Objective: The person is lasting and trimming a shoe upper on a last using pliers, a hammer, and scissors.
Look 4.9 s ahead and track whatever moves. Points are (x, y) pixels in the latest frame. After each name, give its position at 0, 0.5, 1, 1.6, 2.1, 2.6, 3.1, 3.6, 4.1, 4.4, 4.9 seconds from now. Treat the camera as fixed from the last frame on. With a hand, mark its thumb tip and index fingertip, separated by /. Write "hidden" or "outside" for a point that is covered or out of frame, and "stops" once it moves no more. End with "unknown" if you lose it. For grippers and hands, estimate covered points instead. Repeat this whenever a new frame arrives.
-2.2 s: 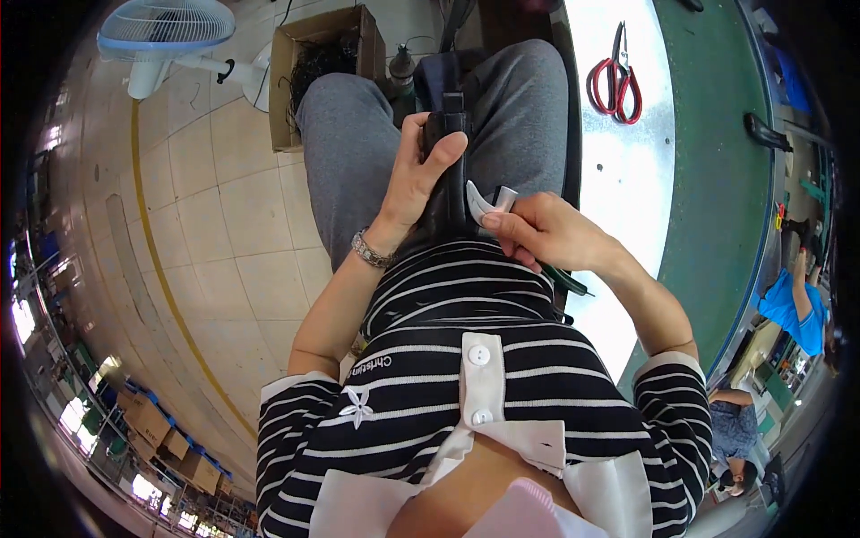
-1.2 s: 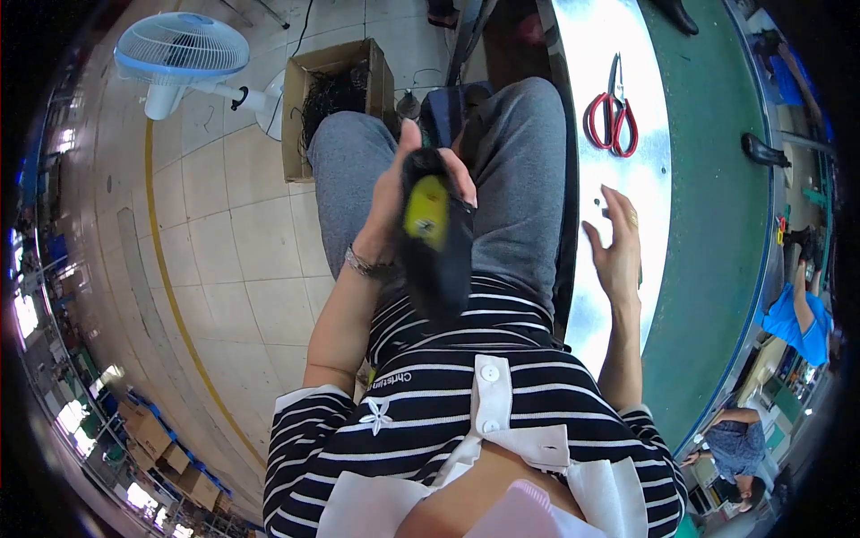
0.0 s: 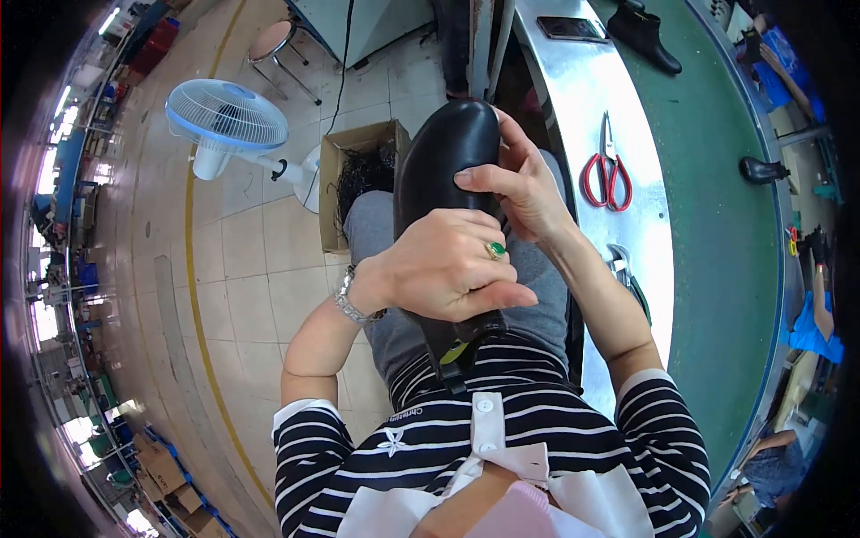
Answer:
black ankle boot on a last: (450, 215) (473, 214) (517, 205) (528, 240) (526, 244) (468, 263) (463, 254) (459, 255) (461, 262) (458, 267) (464, 270)
lasting pliers with dark green handles: (628, 280) (628, 280) (628, 280) (628, 280) hidden hidden hidden (657, 267) (485, 171) (471, 171) (369, 199)
left hand: (524, 308)/(499, 286) (551, 311)/(512, 288) (557, 274)/(566, 198) (515, 257)/(517, 243) (531, 266)/(503, 227) (479, 276)/(441, 191) (465, 234)/(459, 217) (470, 258)/(451, 213) (474, 266)/(458, 217) (471, 267)/(453, 213) (471, 269)/(463, 221)
right hand: (459, 181)/(465, 112) (482, 209)/(487, 99) (532, 148)/(548, 99) (551, 202)/(552, 142) (534, 191)/(551, 155) (487, 209)/(466, 193) (622, 264)/(646, 252) (666, 256)/(652, 243) (481, 140)/(469, 174) (469, 136)/(467, 166) (340, 230)/(350, 223)

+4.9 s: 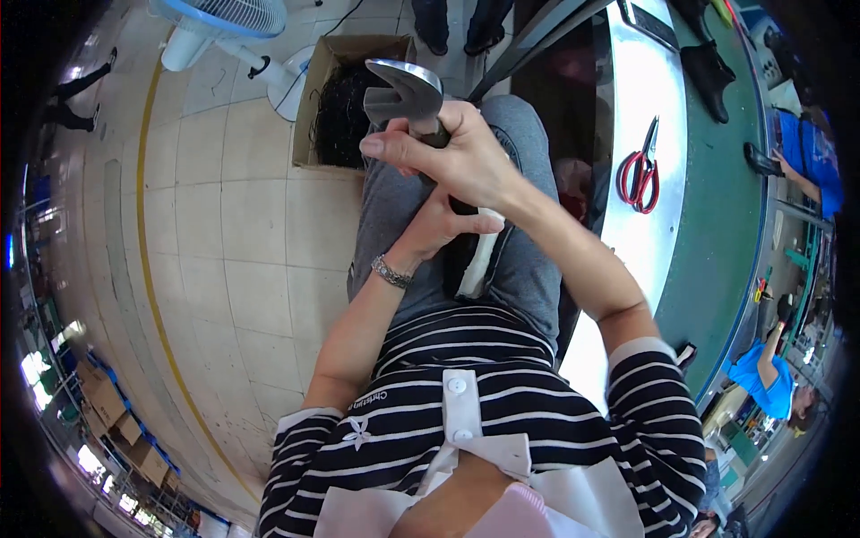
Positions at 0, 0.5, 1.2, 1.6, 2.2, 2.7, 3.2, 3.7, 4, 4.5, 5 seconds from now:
lasting pliers with dark green handles: (427, 124) (538, 216) (521, 222) (521, 227) (554, 214) (528, 217) (524, 228) (565, 172) (524, 173) (532, 204) (559, 207)
left hand: (496, 233)/(487, 172) (456, 167)/(493, 172) (467, 179)/(476, 173) (472, 179)/(481, 170) (476, 186)/(473, 173) (478, 190)/(480, 177) (474, 172)/(479, 167) (489, 178)/(484, 169) (495, 185)/(491, 163) (507, 236)/(493, 167) (500, 224)/(491, 165)
right hand: (372, 156)/(379, 148) (540, 228)/(525, 183) (523, 250)/(512, 197) (515, 247)/(513, 199) (544, 230)/(525, 187) (521, 244)/(513, 194) (514, 252)/(517, 203) (543, 194)/(545, 113) (519, 193)/(491, 134) (532, 220)/(510, 170) (547, 239)/(548, 181)

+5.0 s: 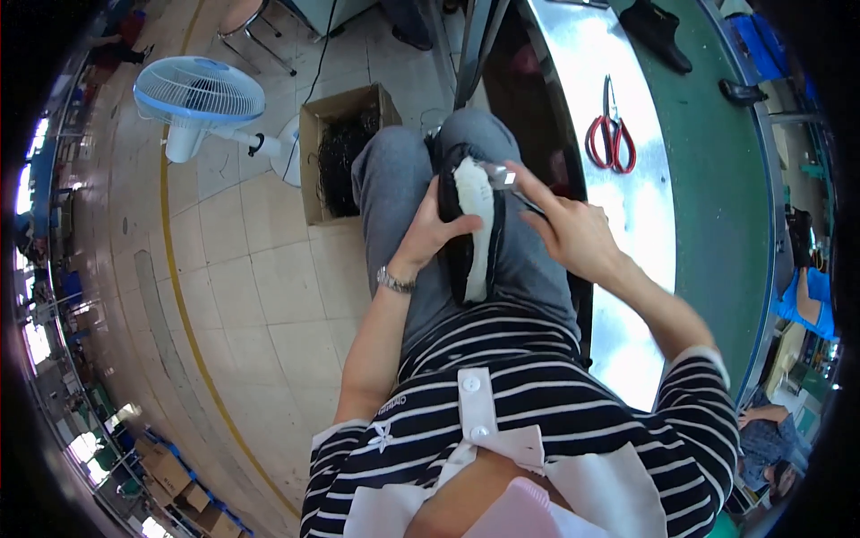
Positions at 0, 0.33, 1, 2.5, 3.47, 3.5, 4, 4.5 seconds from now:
black ankle boot on a last: (473, 226) (462, 222) (554, 244) (714, 230) stops
black ankle boot on a last: (654, 34) (654, 34) (654, 34) (660, 53) (500, 185) (490, 187) (403, 220) (445, 202)
lasting pliers with dark green handles: (524, 195) (626, 240) (630, 255) (630, 255) (630, 248) (630, 247) (629, 243) (549, 169)
thin black band: hidden hidden hidden hidden hidden hidden (377, 197) (430, 166)
left hand: (481, 228)/(464, 179) (443, 177)/(458, 173) (595, 252)/(572, 200) (516, 233)/(508, 215) (507, 267)/(470, 163) (501, 268)/(462, 168) (389, 203)/(396, 205) (442, 171)/(432, 168)
right hand: (529, 229)/(509, 176) (622, 260)/(647, 227) (613, 235)/(618, 189) (632, 17)/(642, 23) (584, 115)/(567, 92) (588, 118)/(574, 92) (620, 259)/(640, 244) (551, 195)/(536, 155)

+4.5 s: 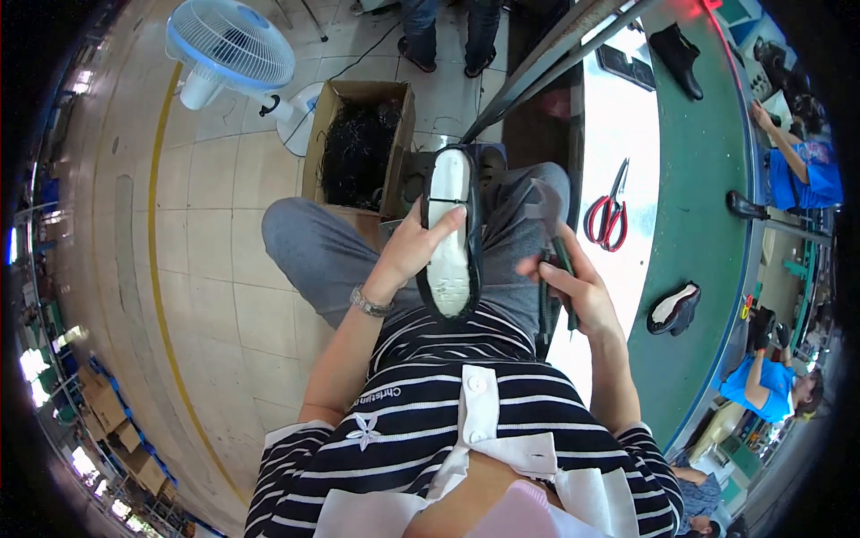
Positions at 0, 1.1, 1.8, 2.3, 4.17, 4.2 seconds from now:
lasting pliers with dark green handles: (554, 249) (498, 205) (490, 178) (515, 142) (592, 316) (592, 316)
red-handled scissors: (610, 210) (610, 210) (610, 210) (610, 210) (472, 284) (469, 285)
thin black band: (447, 200) (469, 210) (461, 206) stops
left hand: (459, 213)/(447, 198) (458, 166)/(462, 145) (454, 164)/(455, 141) (455, 166)/(459, 146) (444, 240)/(427, 201) (443, 239)/(427, 201)
right hand: (547, 266)/(545, 222) (497, 223)/(500, 177) (505, 195)/(492, 131) (498, 178)/(510, 105) (491, 294)/(483, 317) (484, 290)/(480, 317)

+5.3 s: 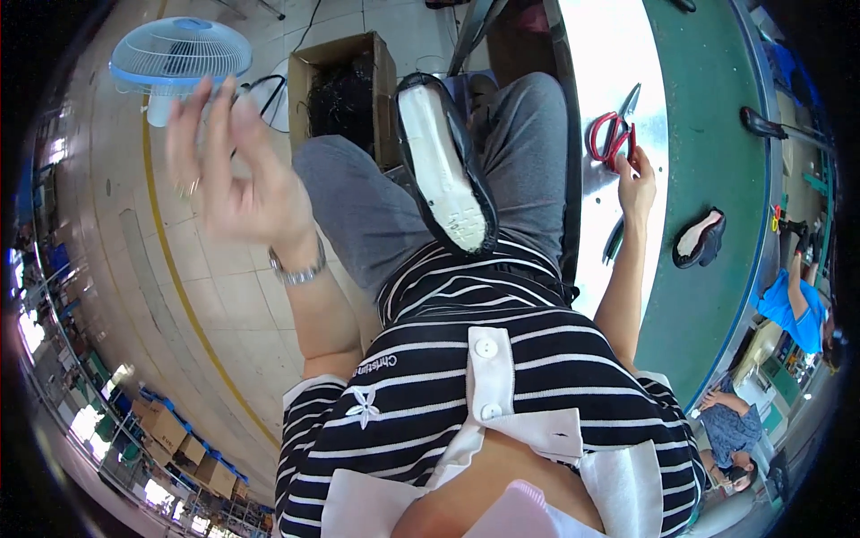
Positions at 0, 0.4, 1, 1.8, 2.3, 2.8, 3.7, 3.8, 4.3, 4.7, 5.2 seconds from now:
black ankle boot on a last: (445, 165) (445, 165) (494, 94) (509, 91) (505, 86) (500, 102) (505, 99) (497, 98) stops
lasting pliers with dark green handles: (614, 239) (638, 220) (644, 226) (621, 126) (640, 142) (603, 129) (558, 76) (533, 67) (489, 98) (414, 117) (419, 102)
left hand: (235, 106)/(223, 89) (318, 97)/(294, 72) (525, 81)/(520, 51) (526, 46)/(501, 51) (513, 130)/(497, 39) (509, 132)/(518, 69) (517, 124)/(521, 80) (514, 124)/(516, 81) (513, 116)/(515, 77) (514, 119)/(516, 88) (473, 112)/(471, 72)
right hand: (621, 156)/(638, 149) (630, 196)/(652, 188) (631, 217)/(632, 204) (560, 106)/(543, 91) (560, 127)/(549, 81) (550, 143)/(558, 93) (576, 105)/(586, 58) (578, 97)/(589, 52) (567, 110)/(576, 57) (558, 110)/(567, 50) (545, 114)/(540, 45)

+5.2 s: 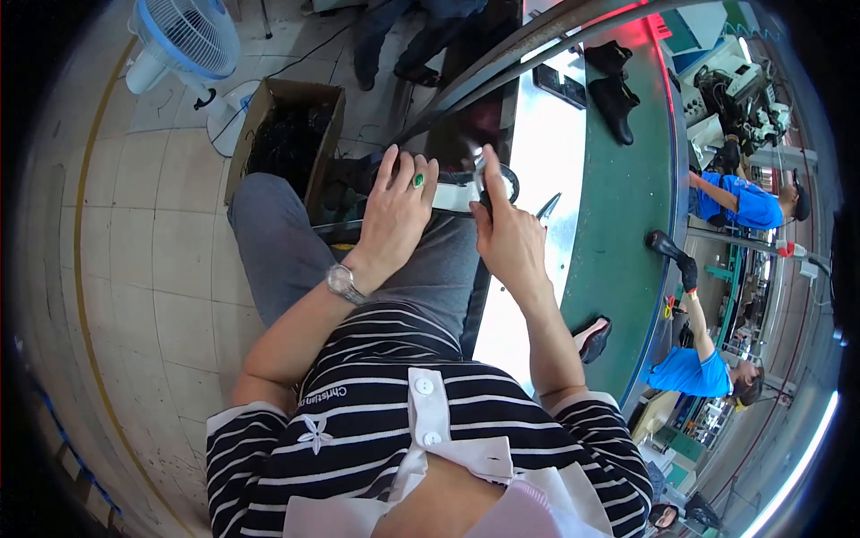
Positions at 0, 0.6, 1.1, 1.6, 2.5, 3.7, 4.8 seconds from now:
black ankle boot on a last: (445, 188) (439, 180) (441, 182) (375, 231) (391, 235) (377, 239) (383, 235)
lasting pliers with dark green handles: (489, 199) (467, 191) (446, 193) (463, 246) (415, 266) (394, 192) (409, 273)
left hand: (420, 194)/(432, 159) (417, 205)/(424, 161) (402, 208)/(402, 134) (383, 262)/(344, 206) (369, 272)/(365, 247) (374, 221)/(373, 194) (343, 240)/(365, 214)
right hand: (480, 210)/(497, 152) (457, 201)/(480, 142) (439, 205)/(449, 149) (453, 256)/(461, 213) (423, 282)/(385, 244) (397, 217)/(363, 169) (437, 271)/(355, 275)

